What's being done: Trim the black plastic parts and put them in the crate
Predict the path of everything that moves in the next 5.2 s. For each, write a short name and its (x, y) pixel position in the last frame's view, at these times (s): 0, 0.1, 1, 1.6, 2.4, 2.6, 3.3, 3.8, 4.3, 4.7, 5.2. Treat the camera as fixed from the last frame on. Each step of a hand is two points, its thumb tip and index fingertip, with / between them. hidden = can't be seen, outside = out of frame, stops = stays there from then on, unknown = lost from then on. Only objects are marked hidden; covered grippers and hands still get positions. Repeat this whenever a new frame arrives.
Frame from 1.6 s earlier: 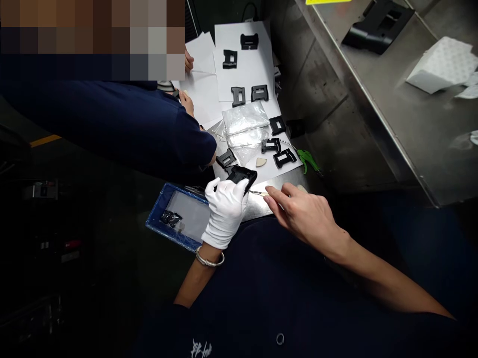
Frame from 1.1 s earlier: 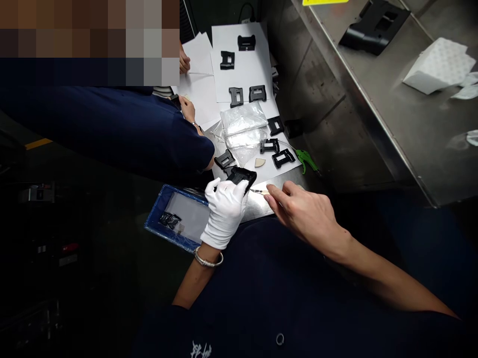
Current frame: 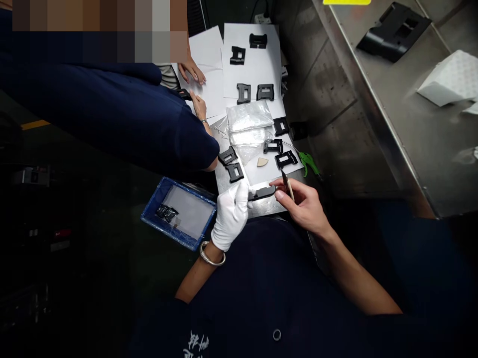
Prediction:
black plastic part: (260, 193) (260, 193) (266, 201) (258, 189) (268, 200) (266, 197) (246, 195) (251, 198) (259, 204) (257, 202) (246, 213)
slim trimming knife: (288, 186) (287, 187) (287, 200) (292, 207) (328, 182) (322, 191) (285, 220) (285, 210) (302, 200) (303, 189) (283, 183)
left hand: (244, 183)/(255, 194) (252, 187)/(257, 195) (267, 202)/(269, 198) (267, 204)/(264, 202) (266, 218)/(267, 219) (272, 214)/(262, 201) (268, 204)/(246, 175) (271, 203)/(250, 178) (276, 210)/(262, 183) (274, 208)/(260, 180) (239, 197)/(239, 189)
right hand: (274, 193)/(271, 188) (274, 195)/(270, 187) (271, 204)/(269, 198) (274, 202)/(282, 208) (286, 177)/(289, 186) (280, 192)/(274, 190) (264, 212)/(275, 219) (265, 203)/(277, 211) (272, 189)/(283, 197) (283, 184)/(289, 196) (280, 185)/(279, 183)

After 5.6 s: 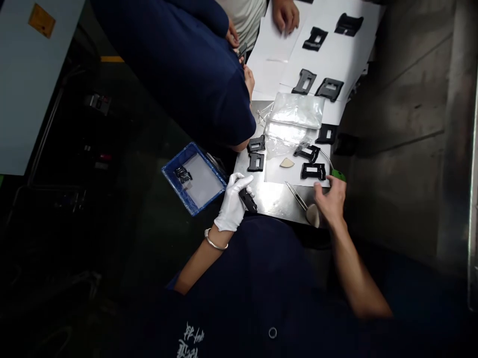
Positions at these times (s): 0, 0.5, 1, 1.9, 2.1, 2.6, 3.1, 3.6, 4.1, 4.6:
black plastic part: (248, 200) (284, 196) (289, 206) (286, 205) (284, 204) (274, 201) (256, 196) (252, 199) (250, 195) (256, 200)
slim trimming knife: (297, 197) (297, 197) (297, 197) (297, 197) (296, 194) (294, 191) (307, 185) (279, 201) (275, 203) (288, 200)
left hand: (252, 177)/(244, 181) (267, 179)/(268, 179) (296, 217)/(285, 193) (295, 216)/(282, 201) (295, 214)/(282, 200) (285, 209)/(269, 197) (266, 207)/(256, 192) (263, 207)/(248, 190) (258, 205)/(247, 188) (267, 214)/(256, 192)
right hand: (318, 184)/(324, 177) (286, 208)/(286, 202) (297, 222)/(296, 210) (320, 220)/(319, 202) (300, 227)/(290, 207) (296, 196)/(301, 192) (310, 193)/(308, 190) (284, 208)/(292, 204) (282, 210)/(287, 207) (290, 206)/(290, 205)

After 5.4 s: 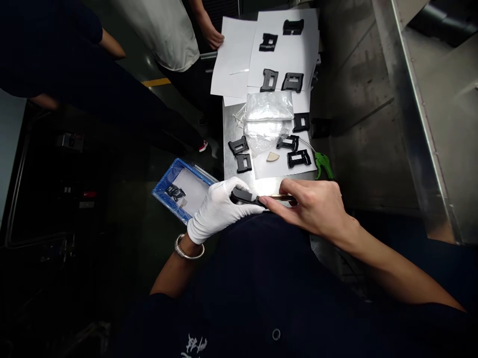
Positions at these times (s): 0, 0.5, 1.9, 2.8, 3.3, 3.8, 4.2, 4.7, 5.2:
black plastic part: (249, 197) (252, 200) (252, 201) (251, 201) (255, 205) (259, 204) (257, 205) (237, 208) (231, 218)
slim trimming knife: (280, 197) (285, 194) (289, 207) (288, 206) (296, 190) (289, 185) (286, 180) stops
green air blow gun: (323, 164) (323, 164) (323, 164) (323, 164) (323, 164) (323, 164) (322, 160) (299, 192) (285, 200)
left hand: (264, 209)/(248, 194) (264, 213)/(248, 197) (265, 209)/(248, 199) (266, 209)/(248, 200) (268, 215)/(252, 201) (272, 213)/(257, 198) (271, 213)/(259, 199) (246, 210)/(240, 205) (236, 224)/(232, 217)
right hand: (264, 198)/(288, 201) (268, 194)/(291, 196) (267, 208)/(293, 209) (269, 204)/(293, 208) (275, 188)/(297, 190) (295, 179)/(296, 175) (315, 170)/(328, 163) (300, 198)/(300, 189) (289, 205)/(285, 200)

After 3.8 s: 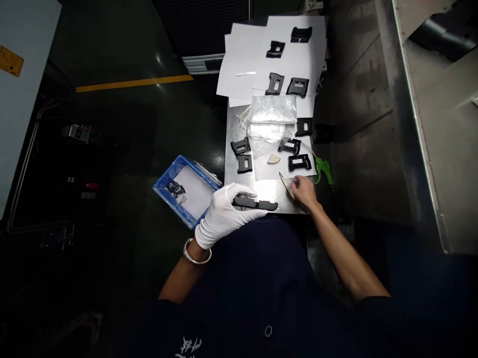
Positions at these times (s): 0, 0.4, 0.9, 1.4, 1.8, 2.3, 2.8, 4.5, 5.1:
black plastic part: (255, 203) (253, 204) (235, 207) (228, 217) (230, 218) hidden hidden (174, 152) (172, 147)
green air blow gun: (323, 169) (322, 165) (300, 195) (287, 202) (284, 202) (283, 195) (259, 203) (256, 127) hidden
left hand: (267, 212)/(254, 197) (266, 213)/(255, 198) (243, 209)/(237, 204) (233, 222)/(230, 215) (234, 223)/(232, 219) unknown
right hand: (294, 182)/(296, 178) (315, 175)/(328, 168) (297, 201)/(298, 193) (286, 208)/(283, 202) (285, 208)/(281, 202) (290, 206)/(279, 198) (281, 202)/(273, 196) (266, 138)/(265, 132) (269, 136)/(268, 135)

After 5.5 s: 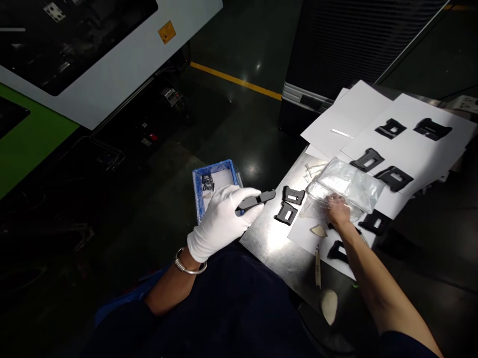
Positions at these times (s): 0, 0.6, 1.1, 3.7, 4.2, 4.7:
black plastic part: (256, 201) (258, 204) (257, 203) (243, 220) (246, 228) (266, 235)
small clear plastic bag: hidden hidden hidden hidden (334, 202) (333, 225)
left hand: (261, 206)/(260, 194) (262, 211)/(257, 200) (263, 209)/(257, 200) (253, 230)/(244, 209) (251, 234)/(244, 219) (272, 244)/(271, 228)

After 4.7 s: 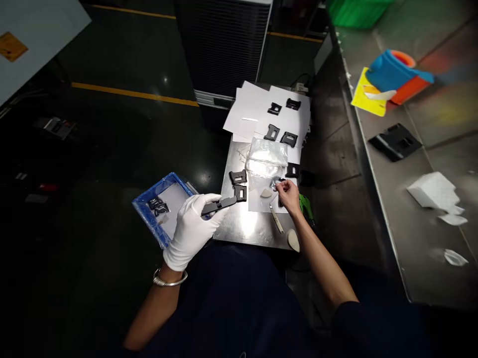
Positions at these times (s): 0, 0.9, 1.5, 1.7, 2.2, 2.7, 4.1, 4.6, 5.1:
black plastic part: (219, 205) (248, 226) (270, 242) (271, 242) (269, 241) stops
small clear plastic bag: (269, 182) (279, 219) (280, 234) (278, 233) (277, 232) (276, 230) (274, 228) stops
right hand: (277, 183)/(280, 187) (290, 226)/(281, 228) (286, 245)/(281, 245) (280, 244)/(281, 245) (279, 242)/(281, 245) (278, 242)/(278, 245) (274, 235)/(275, 240) (270, 236)/(275, 242) (278, 228)/(279, 236)

